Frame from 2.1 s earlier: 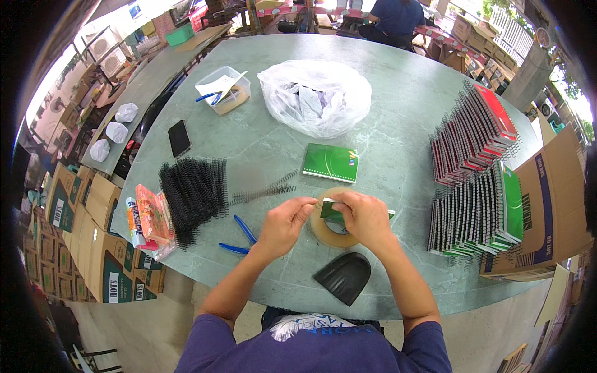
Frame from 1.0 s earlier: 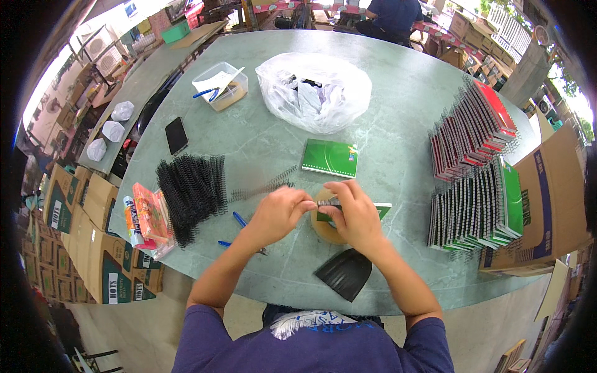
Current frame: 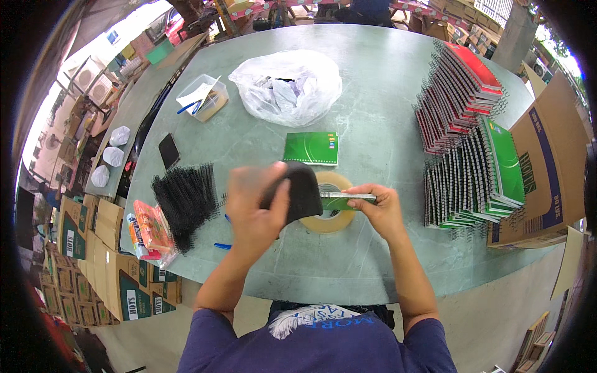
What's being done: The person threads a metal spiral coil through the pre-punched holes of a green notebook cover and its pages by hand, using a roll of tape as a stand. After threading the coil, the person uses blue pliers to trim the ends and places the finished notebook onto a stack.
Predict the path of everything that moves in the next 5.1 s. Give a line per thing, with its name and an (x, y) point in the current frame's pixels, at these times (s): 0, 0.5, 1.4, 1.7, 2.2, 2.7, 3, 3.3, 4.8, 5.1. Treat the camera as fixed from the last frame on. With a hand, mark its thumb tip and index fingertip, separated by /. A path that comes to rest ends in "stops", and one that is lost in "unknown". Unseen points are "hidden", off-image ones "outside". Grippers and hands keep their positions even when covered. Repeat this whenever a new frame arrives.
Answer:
green notebook: (345, 200) (342, 203) (341, 204) (336, 203) (331, 202) (328, 201) (340, 204) (345, 204) stops
black spiral coil: (325, 194) (291, 202) (296, 202) (300, 199) (292, 196) (300, 193) (313, 198) (320, 198) (307, 198) (304, 197)
black rubber pad: (297, 193) (331, 266) (328, 262) (328, 262) (328, 262) (313, 241) (326, 223) (329, 221) (343, 264) (343, 264)
left hand: (289, 191)/(291, 174) (329, 231)/(325, 220) (291, 201)/(289, 187) (292, 205)/(283, 195) (324, 246)/(312, 230) (305, 221)/(308, 208) (307, 212)/(314, 199) (317, 213)/(322, 197) (344, 207)/(343, 201) (348, 206)/(346, 197)

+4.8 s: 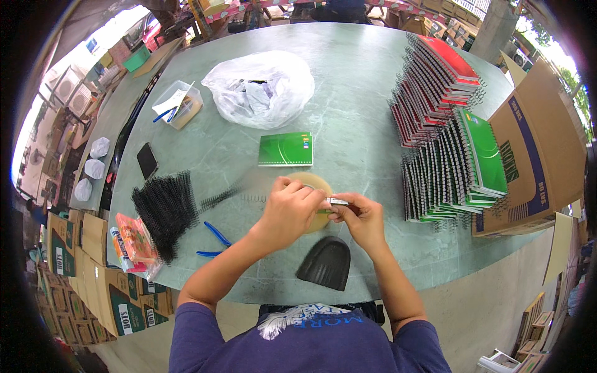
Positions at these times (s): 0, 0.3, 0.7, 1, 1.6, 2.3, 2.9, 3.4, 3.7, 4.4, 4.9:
green notebook: (325, 204) (324, 207) (318, 203) (319, 199) (298, 194) (357, 187) (479, 140) (483, 146) stops
black spiral coil: (285, 199) (281, 198) (306, 199) (313, 195) (296, 189) (359, 175) (463, 141) (470, 147) stops
green notebook: (285, 149) (285, 149) (285, 149) (285, 149) (285, 149) (285, 149) (287, 148) (305, 172) (300, 196) (295, 192) (297, 191)
black spiral coil: (227, 194) (227, 194) (227, 194) (227, 194) (227, 194) (227, 194) (227, 194) (227, 194) (231, 182) (213, 180) (250, 194)
left hand: (322, 206)/(319, 199) (325, 204)/(322, 196) (319, 206)/(315, 189) (323, 202)/(316, 189) (341, 212)/(344, 200) (309, 196)/(309, 172) (268, 167)/(269, 155) (292, 178)/(291, 167) (241, 200)/(236, 195) (221, 186)/(215, 182) (264, 204)/(262, 193)
right hand: (335, 206)/(330, 198) (333, 204)/(329, 195) (326, 207)/(323, 195) (331, 204)/(327, 191) (341, 207)/(334, 203) (411, 202)/(410, 190) (473, 187)/(478, 176) (312, 183)/(311, 172) (303, 192)/(302, 190) (294, 194)/(293, 189) (290, 192)/(286, 187)

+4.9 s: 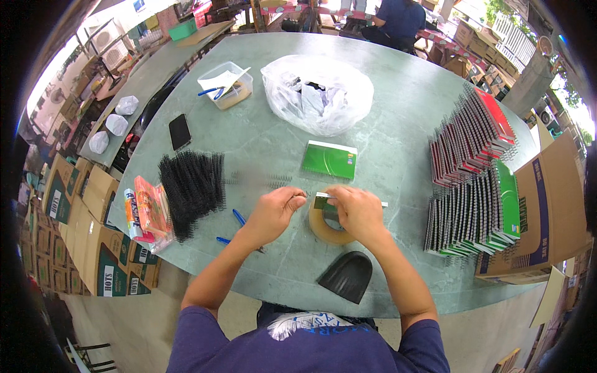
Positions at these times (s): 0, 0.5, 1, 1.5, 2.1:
black rubber pad: (347, 276) (347, 276) (347, 276) (347, 276) (341, 238)
left hand: (306, 207)/(304, 196) (308, 203)/(305, 197) (302, 200)/(296, 189) (301, 202)/(296, 193) (330, 233)/(337, 212)
right hand: (333, 202)/(329, 196) (337, 204)/(324, 194) (330, 205)/(324, 199) (320, 198)/(325, 190) (362, 199)/(359, 193)

